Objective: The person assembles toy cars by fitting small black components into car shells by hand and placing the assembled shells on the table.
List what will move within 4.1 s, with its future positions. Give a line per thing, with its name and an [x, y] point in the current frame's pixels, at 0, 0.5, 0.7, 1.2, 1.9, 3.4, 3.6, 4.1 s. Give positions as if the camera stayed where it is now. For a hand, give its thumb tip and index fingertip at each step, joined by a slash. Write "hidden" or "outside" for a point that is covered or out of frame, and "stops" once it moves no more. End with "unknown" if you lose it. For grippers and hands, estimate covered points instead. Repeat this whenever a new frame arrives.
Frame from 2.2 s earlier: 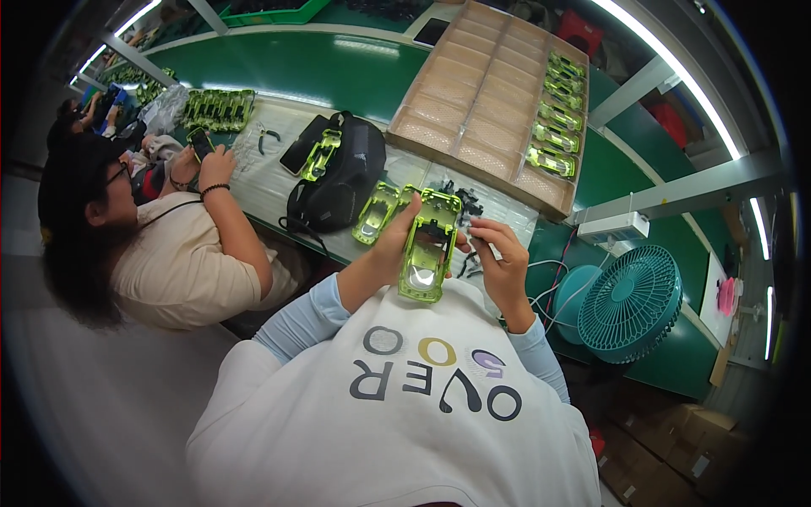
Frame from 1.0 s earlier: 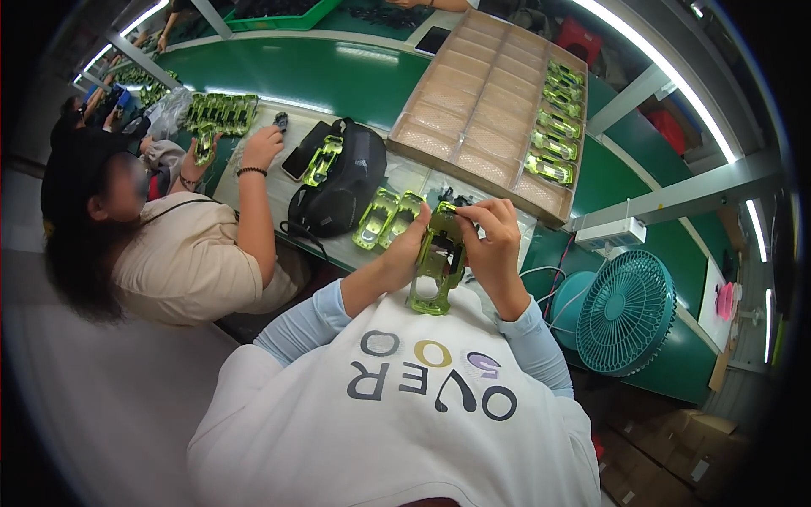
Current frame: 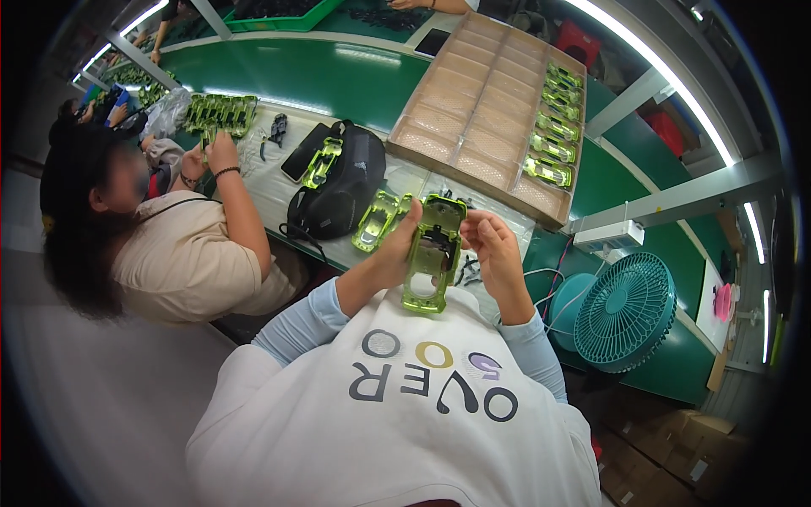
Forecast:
green toy car shell: [433, 253] [418, 241] [420, 240] [410, 215] [278, 167] [273, 184] stops
green toy car shell: [549, 174] [549, 174] [549, 174] [549, 174] [549, 174] [532, 152] [434, 211] [404, 236]
left hand: [412, 199]/[459, 225] [391, 193]/[442, 218] [393, 195]/[439, 215] [424, 244]/[395, 214] [295, 177]/[270, 174] [396, 190]/[389, 180] [431, 207]/[440, 215] [392, 205]/[415, 224]
right hand: [475, 225]/[464, 220] [429, 273]/[420, 269] [424, 271]/[418, 269] [414, 264]/[415, 258] [470, 271]/[467, 268] [530, 175]/[533, 176] [435, 240]/[433, 234] [473, 268]/[477, 264]

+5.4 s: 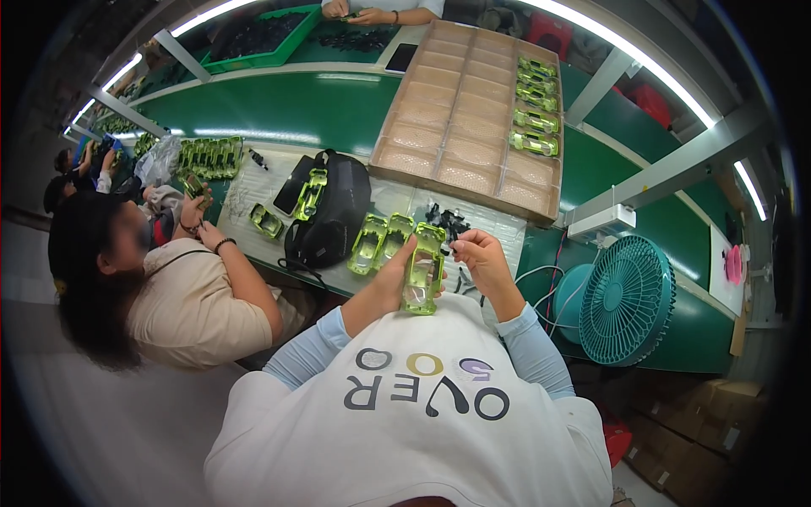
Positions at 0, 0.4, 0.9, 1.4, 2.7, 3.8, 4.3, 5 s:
green toy car shell: [424, 269] [426, 270] [425, 272] [427, 275] [404, 262] [414, 265] [422, 268] [424, 276]
thin black plastic piece: [451, 241] [445, 233] [435, 229] [438, 233] hidden hidden hidden hidden
small black plastic component: hidden hidden hidden hidden [429, 248] [414, 257] [421, 253] hidden
left hand: [410, 236]/[439, 252] [414, 234]/[444, 255] [413, 234]/[441, 255] [420, 239]/[447, 261] [389, 227]/[427, 244] [399, 230]/[429, 244] [406, 235]/[437, 244] [418, 231]/[443, 245]
right hand: [457, 244]/[457, 238] [453, 239]/[455, 235] [444, 236]/[446, 232] [444, 237]/[448, 229] [438, 254]/[436, 247] [421, 274]/[417, 267] [428, 269]/[423, 259] [433, 260]/[429, 254]

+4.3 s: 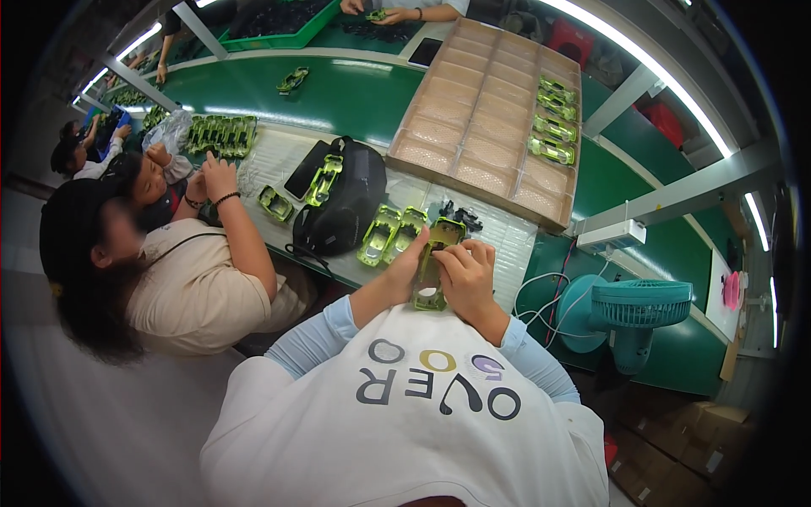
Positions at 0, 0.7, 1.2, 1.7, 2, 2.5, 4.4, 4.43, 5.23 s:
green toy car shell: [436, 264] [436, 272] [432, 272] [433, 275] [434, 277] [428, 248] [359, 165] stops
left hand: [422, 228]/[452, 241] [435, 226]/[459, 242] [430, 227]/[458, 245] [439, 229]/[463, 245] [439, 231]/[463, 246] [415, 211]/[449, 231] [370, 189]/[337, 172] [371, 188]/[338, 172] [367, 216]/[359, 210]
right hand: [443, 264]/[439, 254] [448, 257]/[445, 249] [443, 255]/[438, 247] [450, 254]/[445, 246] [448, 256]/[443, 246] [454, 251]/[446, 249] [516, 196]/[515, 191] [522, 189]/[522, 184] [554, 162]/[551, 162]

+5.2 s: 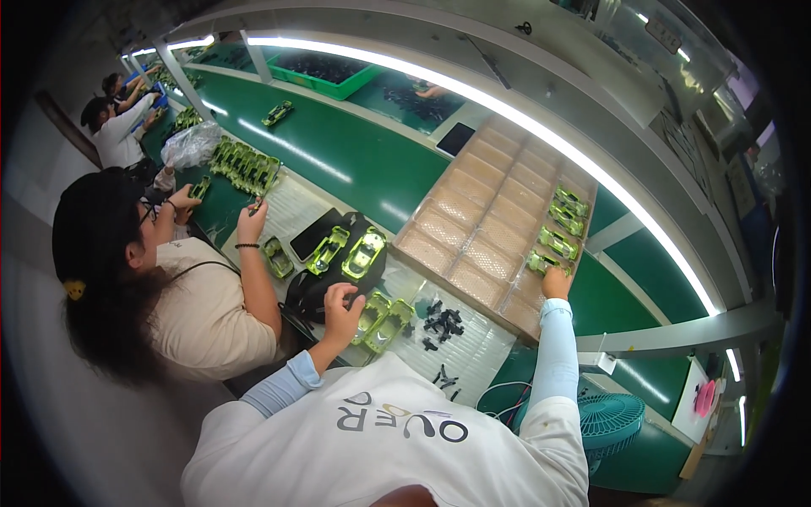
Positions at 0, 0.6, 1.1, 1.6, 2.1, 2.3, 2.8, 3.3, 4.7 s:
green toy car shell: [547, 264] [509, 292] [393, 342] [389, 342] [411, 359] [418, 361] [411, 364] [390, 347] [416, 374]
thin black plastic piece: hidden hidden hidden hidden hidden hidden hidden [437, 366] [439, 338]
left hand: [361, 299]/[354, 291] [424, 330]/[419, 318] [389, 316]/[401, 333] [378, 314]/[394, 333] [400, 327]/[429, 340] [405, 326]/[442, 346] [401, 334]/[438, 347] [376, 317]/[411, 333] [414, 346]/[436, 361]
right hand: [551, 274]/[548, 272] [519, 300]/[512, 301] [466, 348]/[466, 346] [435, 363]/[437, 361] [449, 346]/[454, 333] [456, 352]/[464, 341] [451, 358]/[453, 355] [441, 358]/[445, 355] [444, 348]/[448, 343]

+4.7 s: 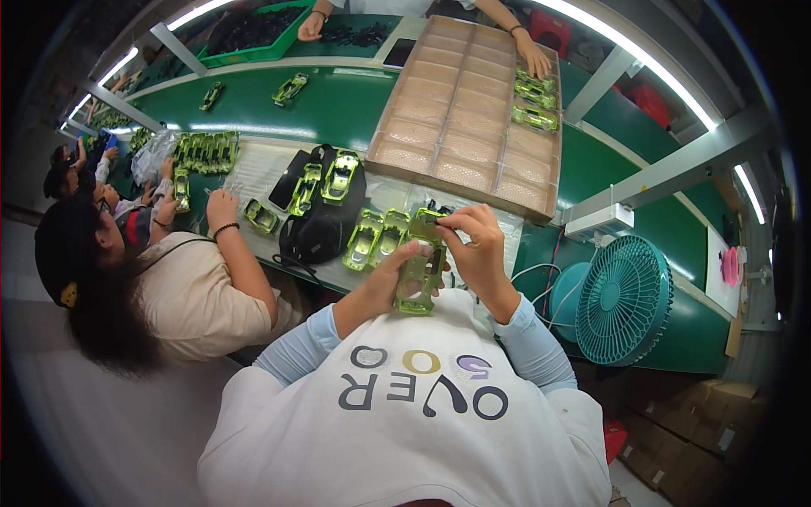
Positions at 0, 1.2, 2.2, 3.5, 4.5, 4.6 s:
green toy car shell: [421, 262] [393, 254] [399, 250] [410, 254] stops
small black plastic component: hidden [433, 243] [423, 249] [413, 253] hidden hidden
left hand: [412, 239]/[443, 252] [374, 227]/[413, 250] [388, 219]/[416, 243] [394, 225]/[427, 238] [405, 222]/[428, 247] [406, 222]/[428, 247]
right hand: [444, 231]/[446, 223] [442, 242]/[442, 237] [430, 268]/[421, 258] [418, 267]/[415, 261] [424, 253]/[421, 246] [424, 253]/[421, 247]

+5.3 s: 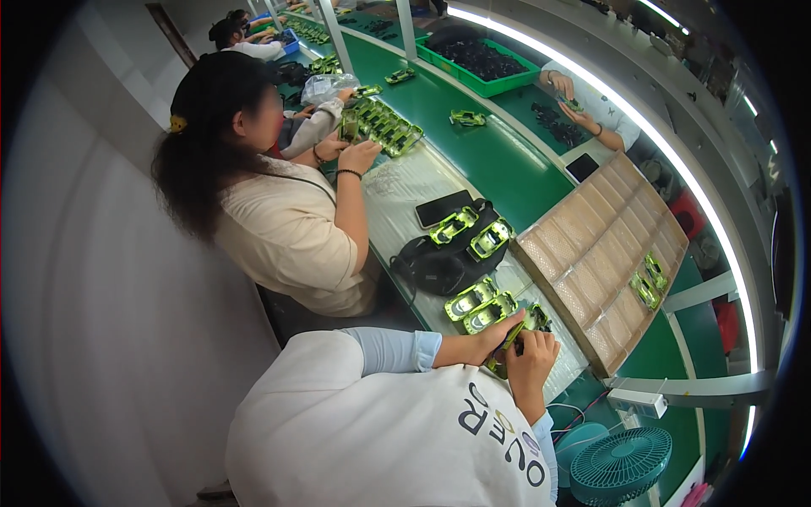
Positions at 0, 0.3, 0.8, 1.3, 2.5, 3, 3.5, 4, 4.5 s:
green toy car shell: [512, 340] [514, 337] [510, 342] [511, 343] [509, 350] [507, 347] [506, 349] stops
left hand: [523, 311]/[527, 339] [522, 305]/[535, 329] [520, 310]/[534, 332] [521, 310]/[534, 330] [520, 319]/[530, 343] [514, 316]/[529, 332] [512, 319]/[528, 335] [519, 334]/[524, 351] [519, 326]/[525, 348]

